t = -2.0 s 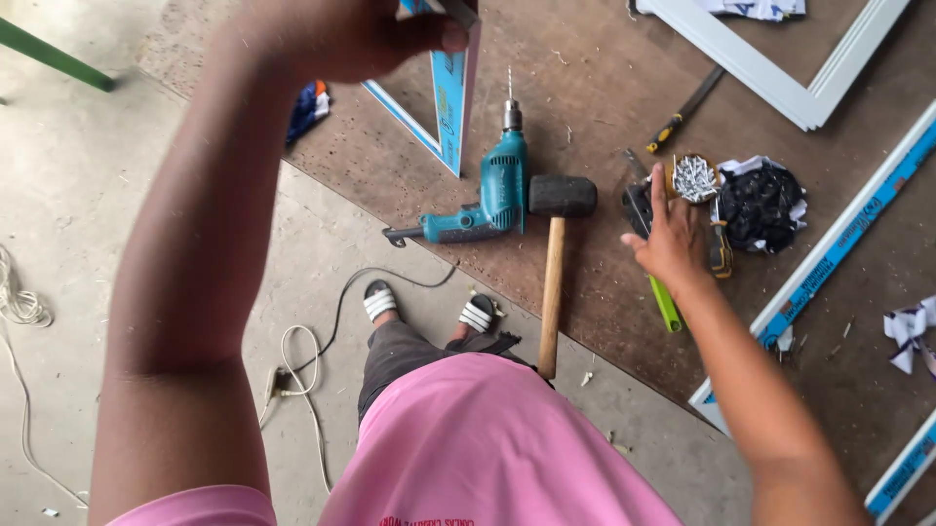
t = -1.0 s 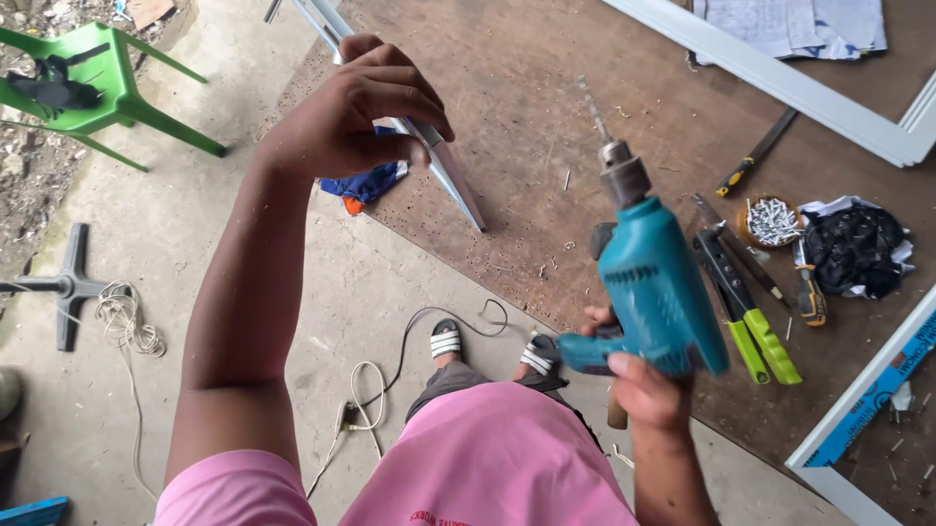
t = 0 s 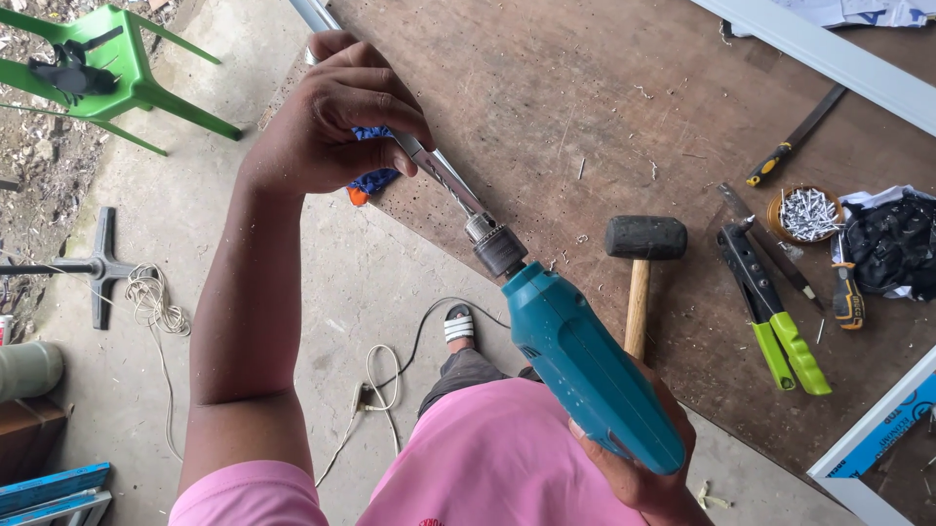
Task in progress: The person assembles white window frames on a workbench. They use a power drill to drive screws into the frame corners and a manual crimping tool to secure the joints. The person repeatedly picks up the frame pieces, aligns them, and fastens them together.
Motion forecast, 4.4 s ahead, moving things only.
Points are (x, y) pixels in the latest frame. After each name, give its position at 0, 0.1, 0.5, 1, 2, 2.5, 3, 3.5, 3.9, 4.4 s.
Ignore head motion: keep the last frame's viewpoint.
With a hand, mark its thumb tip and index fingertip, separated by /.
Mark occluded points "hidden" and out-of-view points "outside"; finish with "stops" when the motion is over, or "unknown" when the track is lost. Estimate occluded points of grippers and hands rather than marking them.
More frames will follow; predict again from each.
white window frame with blue film: (409, 146) (411, 147) (410, 144) (411, 144) (412, 143) (412, 143) (407, 150) (382, 137) stops
teal power drill: (578, 358) (577, 358) (578, 357) (579, 356) (581, 358) (579, 360) (614, 353) (612, 341) (605, 336) (573, 328)
right hand: (578, 425)/(615, 368) (577, 424)/(615, 370) (580, 424)/(617, 370) (582, 424)/(617, 374) (580, 426)/(619, 375) (576, 423)/(615, 374) (602, 408)/(656, 373) (605, 395)/(650, 366) (595, 386)/(632, 375) (578, 372)/(619, 327)

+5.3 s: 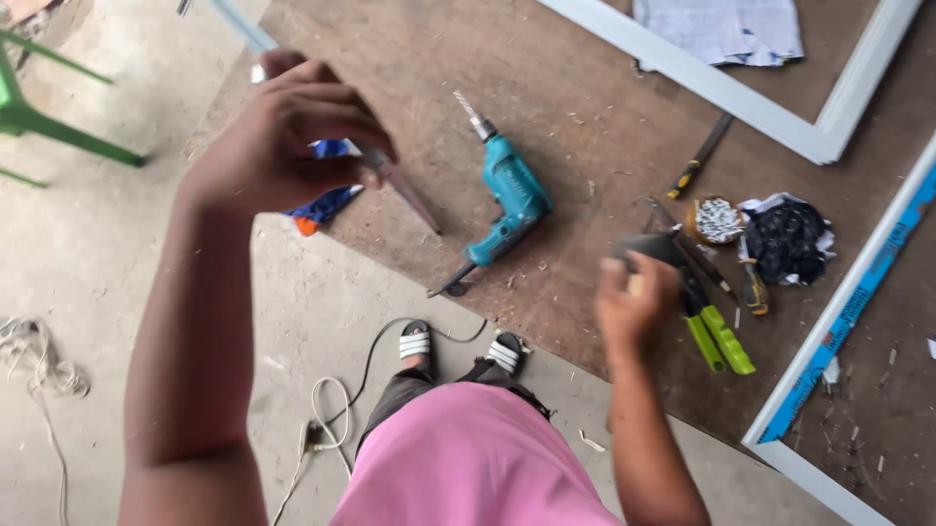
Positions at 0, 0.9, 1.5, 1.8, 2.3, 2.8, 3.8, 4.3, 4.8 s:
white window frame with blue film: (366, 153) (332, 158) (319, 168) (310, 169) (308, 159) (270, 146) (219, 106) (216, 109) (199, 110)
black rubber mallet with wooden handle: (643, 260) (620, 304) stops
black hand riveter with lime-green handles: (702, 304) (744, 329) (460, 286) (435, 271) (424, 256) (442, 246) (424, 236) (452, 250) (440, 232)
left hand: (384, 178)/(391, 167) (375, 183)/(383, 170) (357, 197)/(366, 182) (356, 208)/(371, 189) (354, 200)/(368, 182) (345, 199)/(360, 185) (329, 175)/(342, 169) (330, 177)/(344, 167) (319, 180)/(333, 170)
right hand: (611, 261)/(630, 252) (719, 321)/(771, 324) (437, 312)/(428, 327) (414, 302)/(408, 297) (393, 279)/(393, 275) (401, 268)/(424, 282) (385, 271)/(393, 246) (417, 288)/(437, 267) (397, 276)/(445, 223)

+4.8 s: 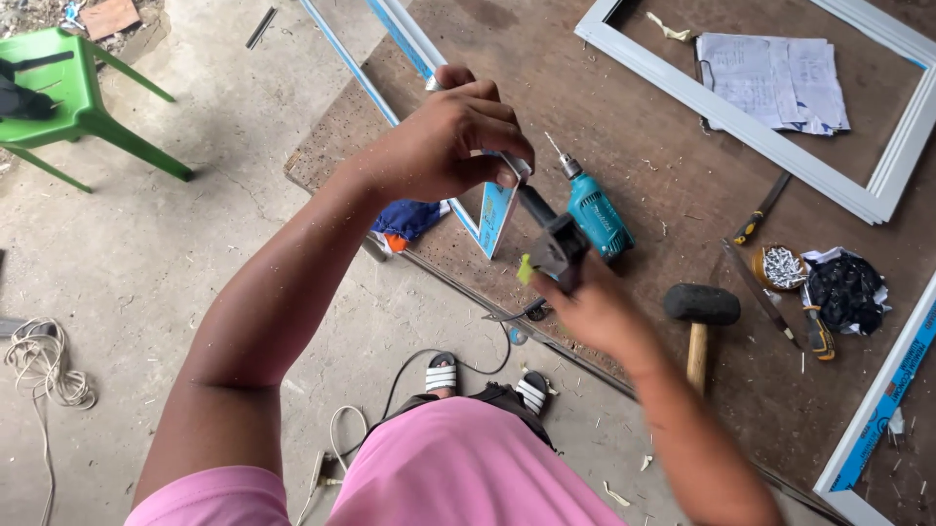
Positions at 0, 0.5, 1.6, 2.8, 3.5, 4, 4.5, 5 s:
white window frame with blue film: (434, 117) (432, 120) (440, 119) (507, 142) (503, 138) (505, 143) (521, 144) (520, 143)
black hand riveter with lime-green handles: (556, 251) (547, 248) (571, 282) (740, 247) (724, 290) stops
small white rivet: hidden hidden hidden hidden (774, 260) (778, 260) (739, 228) (725, 226)
left hand: (529, 183)/(529, 178) (526, 183)/(526, 180) (523, 179)/(527, 171) (511, 148)/(518, 142) (501, 140)/(511, 124) (507, 145)/(513, 128) (519, 148)/(528, 130) (518, 144)/(528, 131)
right hand: (529, 286)/(564, 243) (501, 255)/(519, 265) (547, 303)/(553, 247) (734, 274)/(757, 248) (776, 257)/(778, 257) (776, 258)/(780, 260) (744, 219)/(748, 221) (730, 218)/(734, 219)

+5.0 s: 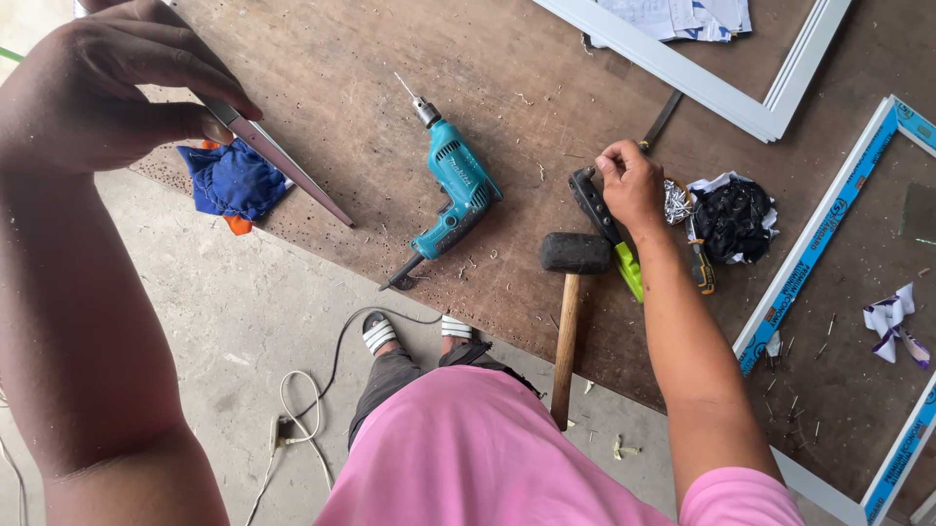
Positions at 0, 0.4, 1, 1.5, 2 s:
white window frame with blue film: (237, 124) (230, 132) (224, 134) (206, 129) (179, 95)
black hand riveter with lime-green handles: (608, 234) (605, 220) (643, 246) (629, 248) (629, 248)
left hand: (235, 127)/(245, 108) (229, 136)/(238, 109) (225, 139)/(238, 124) (265, 147)/(242, 46) (331, 185)/outside
right hand: (602, 158)/(604, 160) (583, 196)/(599, 153) (622, 218)/(595, 163) (577, 266)/(588, 251) (467, 190)/(465, 198)

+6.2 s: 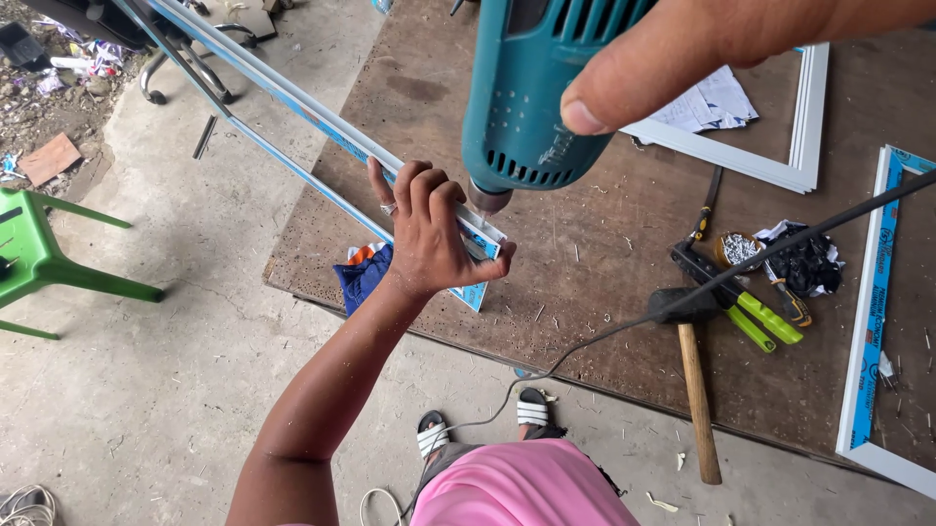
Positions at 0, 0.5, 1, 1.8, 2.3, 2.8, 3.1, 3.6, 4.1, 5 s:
white window frame with blue film: (322, 146) (329, 148) (341, 168) (391, 172) (378, 185) (369, 144) (375, 148) (370, 152) (373, 156) (363, 167)
black hand riveter with lime-green handles: (731, 295) (731, 295) (731, 295) (727, 282) (796, 214) (667, 282) (671, 258) (669, 245) (663, 207) (663, 223)
left hand: (514, 249)/(458, 201) (524, 250)/(465, 200) (519, 257)/(458, 203) (523, 239)/(464, 185) (523, 251)/(467, 191) (520, 244)/(483, 163) (532, 232)/(489, 164) (540, 228)/(495, 162) (540, 233)/(497, 163) (528, 245)/(493, 171)

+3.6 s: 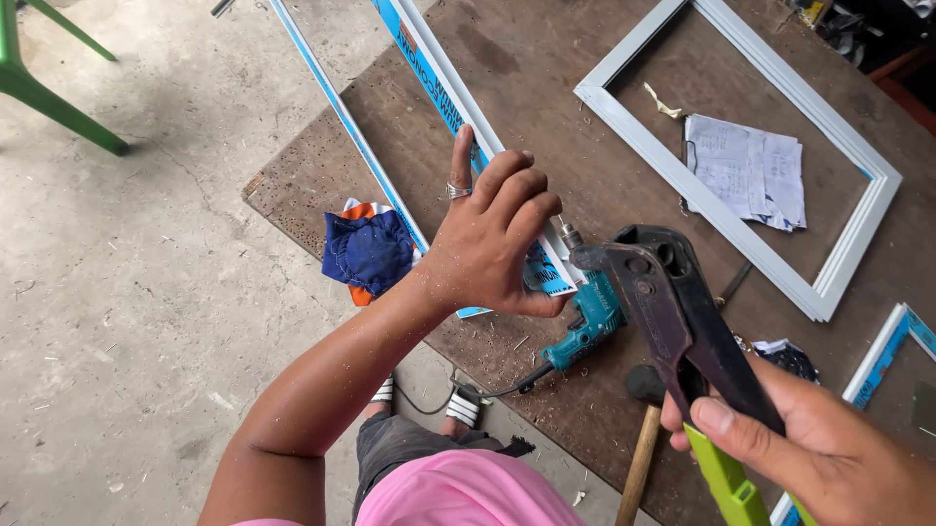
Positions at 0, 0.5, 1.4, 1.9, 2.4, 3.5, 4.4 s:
white window frame with blue film: (417, 131) (419, 140) (402, 147) (406, 150) (396, 144) (411, 159) (553, 271)
black hand riveter with lime-green handles: (702, 373) (720, 338) (708, 352) (703, 383) (697, 378) (757, 328) (711, 408)
left hand: (576, 302)/(555, 203) (576, 314)/(557, 206) (559, 324)/(549, 214) (556, 324)/(540, 221) (555, 323)/(534, 227) (561, 335)/(544, 226) (588, 303)/(548, 218)
right hand: (701, 402)/(658, 412) (679, 358)/(723, 418) (658, 381)/(729, 401) (641, 393)/(693, 433) (647, 395)/(704, 432) (712, 348)/(798, 441) (694, 421)/(717, 421)

